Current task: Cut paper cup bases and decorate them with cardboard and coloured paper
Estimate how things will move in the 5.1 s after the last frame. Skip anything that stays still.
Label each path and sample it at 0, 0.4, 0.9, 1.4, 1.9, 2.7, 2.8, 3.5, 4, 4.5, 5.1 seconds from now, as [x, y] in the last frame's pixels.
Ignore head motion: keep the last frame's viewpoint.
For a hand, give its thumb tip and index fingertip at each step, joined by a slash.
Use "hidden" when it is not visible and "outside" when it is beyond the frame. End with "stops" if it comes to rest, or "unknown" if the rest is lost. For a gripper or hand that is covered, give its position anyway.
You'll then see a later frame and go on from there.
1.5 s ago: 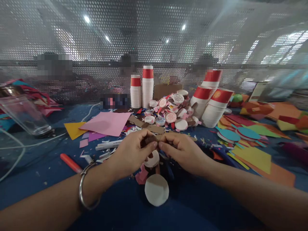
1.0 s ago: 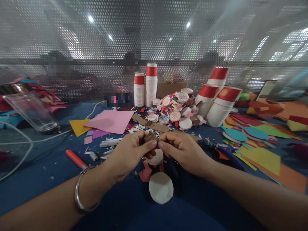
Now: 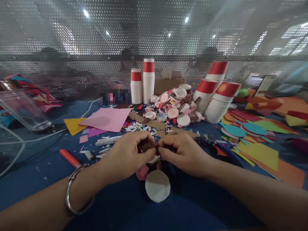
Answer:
small brown cardboard disc: [151, 146] [152, 148] [159, 152] [140, 129] [147, 135] [151, 145] [151, 145] [148, 138] stops
left hand: [156, 151]/[154, 152] [155, 152]/[153, 156] [161, 151]/[161, 155] [152, 128]/[146, 132] [156, 139]/[153, 138] [156, 153]/[155, 156] [156, 155]/[155, 157] [159, 146]/[153, 149] [160, 145]/[156, 151] [158, 143]/[156, 147] [157, 143]/[152, 149]
right hand: [161, 150]/[165, 158] [163, 151]/[170, 159] [167, 146]/[173, 154] [159, 130]/[162, 140] [155, 138]/[154, 143] [159, 155]/[161, 160] [159, 156]/[161, 161] [164, 134]/[169, 142] [158, 138]/[156, 142] [159, 139]/[159, 142] [157, 142]/[156, 142]

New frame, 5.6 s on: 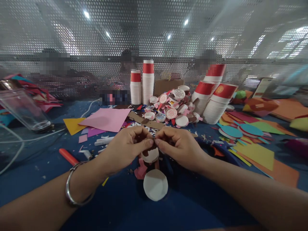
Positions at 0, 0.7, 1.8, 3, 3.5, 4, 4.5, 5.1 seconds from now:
small brown cardboard disc: [150, 141] [153, 145] [149, 149] [149, 139] [151, 140] [151, 141] [153, 149] [150, 143]
left hand: [158, 141]/[152, 144] [154, 149]/[154, 151] [155, 145]/[150, 147] [153, 144]/[153, 144] [154, 143]/[153, 143] [156, 147]/[155, 146] [155, 151]/[152, 152] [155, 147]/[153, 149]
right hand: [156, 142]/[157, 147] [158, 152]/[161, 155] [161, 144]/[167, 150] [157, 144]/[157, 147] [158, 143]/[157, 148] [160, 150]/[164, 153] [159, 154]/[158, 157] [159, 149]/[161, 155]

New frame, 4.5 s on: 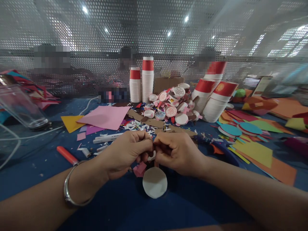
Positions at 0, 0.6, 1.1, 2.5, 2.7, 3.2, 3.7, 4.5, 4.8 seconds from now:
small brown cardboard disc: [153, 147] [149, 141] [152, 150] [155, 136] [155, 137] [157, 137] [156, 138] hidden hidden
smaller white paper cup base: [151, 155] [151, 155] [151, 155] [151, 155] [149, 153] [143, 143] [136, 138] stops
left hand: [154, 149]/[151, 149] [154, 145]/[153, 147] [152, 150]/[150, 154] [150, 138]/[149, 140] [145, 144]/[143, 147] [137, 136]/[133, 140] [131, 133]/[129, 135] [156, 176]/[153, 178] [142, 191]/[149, 196]
right hand: [158, 152]/[158, 155] [158, 146]/[160, 153] [157, 155]/[161, 159] [160, 136]/[162, 141] [161, 136]/[164, 141] [163, 135]/[165, 140] [161, 137]/[163, 141] [159, 142]/[163, 146] [166, 150]/[173, 155]

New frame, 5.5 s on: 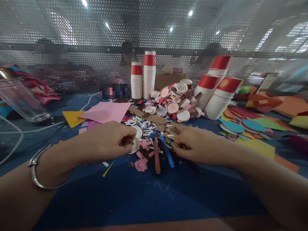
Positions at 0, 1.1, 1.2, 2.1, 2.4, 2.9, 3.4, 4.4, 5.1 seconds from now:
larger white paper cup base: [132, 145] [126, 149] stops
left hand: [128, 145]/[123, 148] [133, 134]/[129, 135] [134, 134]/[131, 135] [141, 138]/[135, 142] [147, 138]/[139, 143] [153, 136]/[150, 138] [153, 133]/[157, 131] [123, 130]/[118, 134] [119, 137]/[113, 141]
right hand: [176, 147]/[187, 154] [177, 151]/[189, 156] [177, 151]/[190, 156] [178, 151]/[188, 158] [177, 152]/[187, 160] [164, 139]/[170, 146] [162, 129]/[164, 139] [165, 128]/[169, 136] [168, 126]/[171, 133]

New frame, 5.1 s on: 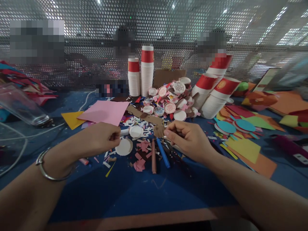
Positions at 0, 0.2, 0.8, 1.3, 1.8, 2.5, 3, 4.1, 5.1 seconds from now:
small brown cardboard disc: [159, 132] [159, 132] [142, 130] [132, 120] [120, 115] [149, 139] [162, 160] [163, 174] [163, 174]
left hand: [119, 141]/[113, 146] [129, 137]/[126, 141] [145, 132]/[144, 132] [136, 120]/[133, 120] [124, 114]/[120, 114] [148, 141]/[150, 140] [144, 149]/[143, 150] [141, 152]/[140, 156] [146, 133]/[143, 135]
right hand: [165, 132]/[167, 138] [163, 133]/[166, 138] [160, 138]/[163, 144] [171, 126]/[173, 132] [182, 116]/[182, 120] [159, 145]/[166, 152] [164, 157]/[168, 162] [172, 147]/[181, 151] [215, 146]/[225, 152]

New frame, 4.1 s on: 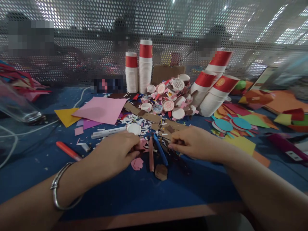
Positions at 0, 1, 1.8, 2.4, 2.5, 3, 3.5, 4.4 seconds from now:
small brown cardboard disc: [161, 172] [161, 172] [161, 172] [161, 172] [161, 172] [161, 172] [163, 171] [155, 138]
blue hot glue gun: [210, 141] [210, 141] [229, 131] [218, 126] [214, 122] [198, 123] [200, 126] [193, 130]
left hand: [139, 150]/[137, 154] [144, 131]/[141, 134] [142, 130]/[141, 123] [141, 135]/[139, 133] [142, 135]/[140, 134] [154, 164]/[160, 154] [158, 174]/[163, 177] [153, 138]/[151, 134]
right hand: [170, 145]/[178, 149] [213, 144]/[222, 150] [229, 136]/[231, 140] [220, 132]/[223, 138] [216, 128]/[222, 135] [194, 128]/[204, 135] [194, 132]/[204, 143] [190, 138]/[202, 151]

